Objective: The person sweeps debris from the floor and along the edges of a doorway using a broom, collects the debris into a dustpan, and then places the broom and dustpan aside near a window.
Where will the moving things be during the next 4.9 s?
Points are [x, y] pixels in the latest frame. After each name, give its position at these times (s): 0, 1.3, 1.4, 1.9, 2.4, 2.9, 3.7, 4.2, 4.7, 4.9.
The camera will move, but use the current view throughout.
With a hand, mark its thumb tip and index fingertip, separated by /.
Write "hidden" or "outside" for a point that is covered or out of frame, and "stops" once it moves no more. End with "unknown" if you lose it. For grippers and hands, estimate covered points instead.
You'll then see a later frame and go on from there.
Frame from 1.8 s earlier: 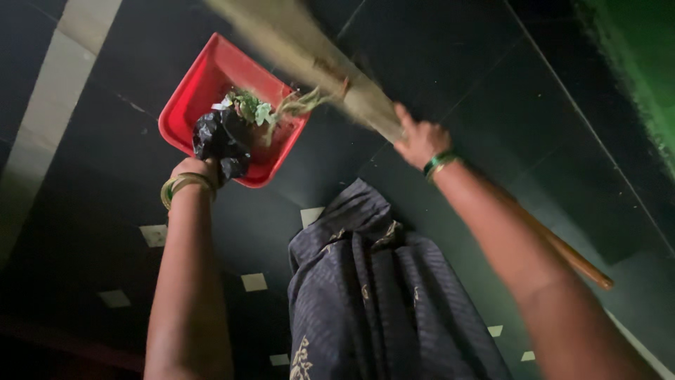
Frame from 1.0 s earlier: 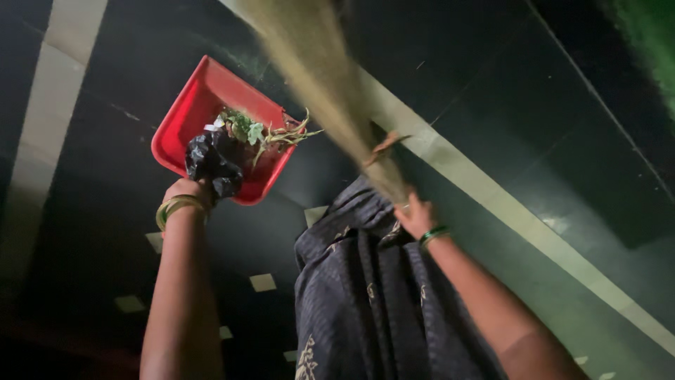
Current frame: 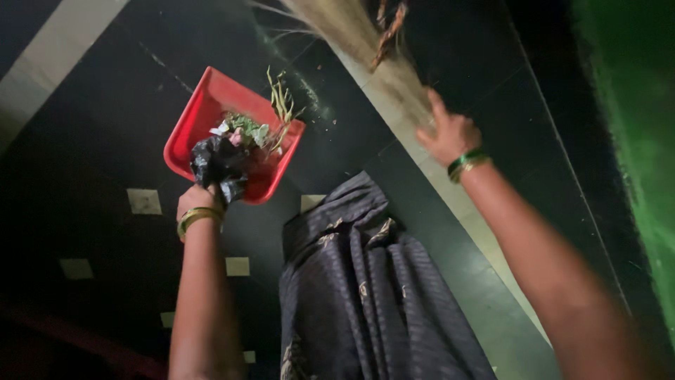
red plastic dustpan: [234, 133] outside outside outside outside outside hidden hidden hidden hidden
grass broom with orange handle: [406, 95] [593, 82] [548, 85] hidden outside outside hidden hidden outside outside
crumpled black plastic bag: [219, 166] [51, 151] outside outside outside outside hidden hidden hidden hidden
left hand: [211, 180]/[208, 193] [30, 203]/[109, 216] outside/[49, 244] outside outside outside unknown
right hand: [417, 134]/[430, 89] [599, 312]/[595, 243] [600, 346]/[590, 262] outside outside outside unknown

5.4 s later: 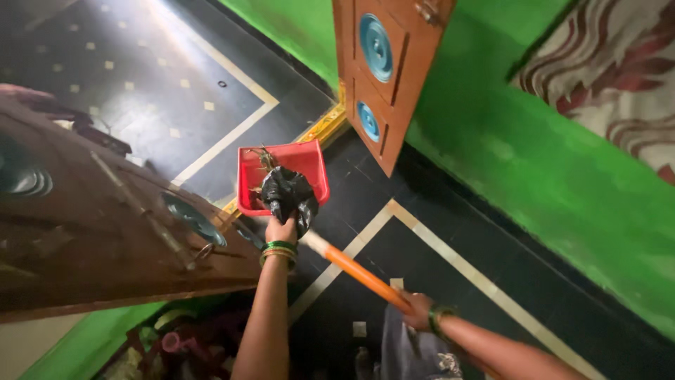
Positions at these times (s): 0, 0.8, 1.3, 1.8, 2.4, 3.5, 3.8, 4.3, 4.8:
red plastic dustpan: [282, 177] [261, 196] [262, 193] [258, 205] [255, 214] [307, 181] [312, 172] [267, 155] [245, 139]
grass broom with orange handle: [353, 269] [367, 147] [373, 219] [374, 189] [372, 241] [534, 259] [622, 369] [370, 252] [341, 169]
crumpled black plastic bag: [288, 194] [278, 208] [278, 207] [275, 218] [271, 225] [320, 193] [322, 185] [284, 174] [263, 156]
left hand: [295, 211]/[285, 214] [291, 218]/[282, 226] [293, 218]/[287, 230] [290, 228]/[282, 240] [286, 234]/[279, 248] [333, 201]/[337, 208] [332, 193]/[333, 201] [293, 185]/[286, 186] [274, 164]/[266, 167]
right hand: [406, 312]/[392, 281] [432, 208]/[424, 180] [389, 244]/[388, 239] [382, 219]/[381, 208] [401, 256]/[389, 245] [564, 293]/[556, 257] [513, 321]/[523, 296] [357, 273]/[361, 261] [361, 219]/[365, 196]

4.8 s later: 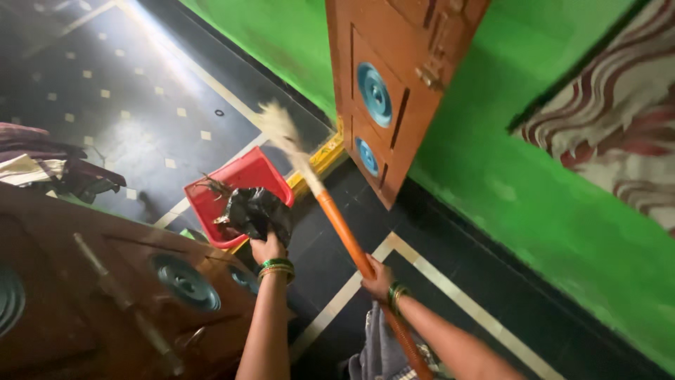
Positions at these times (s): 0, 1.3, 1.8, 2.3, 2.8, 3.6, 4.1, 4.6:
red plastic dustpan: [238, 196] [137, 174] [126, 183] [136, 159] [129, 153] [114, 114] [62, 62] [24, 18]
grass broom with orange handle: [337, 222] [252, 172] [263, 135] [258, 144] [240, 88] [213, 72] [141, 16] outside
crumpled black plastic bag: [257, 212] [160, 180] [146, 186] [155, 161] [148, 155] [126, 118] [72, 70] [33, 24]
left hand: [268, 221]/[260, 223] [175, 183]/[178, 196] [159, 186]/[163, 201] [167, 161]/[173, 175] [160, 154]/[163, 167] [137, 119]/[139, 135] [79, 73]/[84, 88] [36, 24]/[42, 37]
right hand: [359, 276]/[363, 249] [280, 186]/[276, 180] [283, 147]/[284, 146] [284, 137]/[278, 139] [261, 100]/[260, 96] [231, 82]/[235, 82] [153, 23]/[160, 28] outside

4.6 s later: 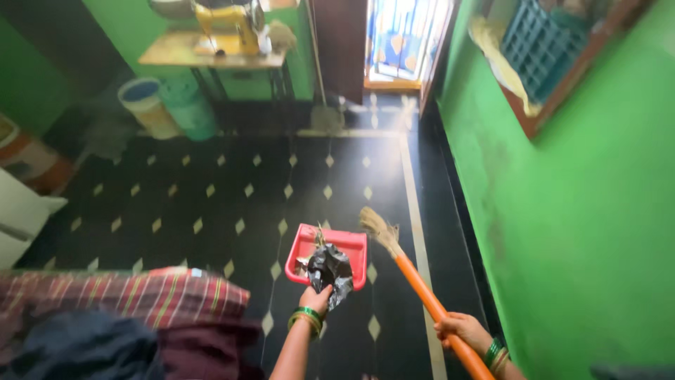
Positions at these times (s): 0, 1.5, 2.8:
red plastic dustpan: [327, 256] outside outside
grass broom with orange handle: [420, 287] outside outside
crumpled black plastic bag: [329, 269] outside outside
left hand: [332, 281]/[324, 283] outside outside
right hand: [436, 320]/[438, 324] outside outside

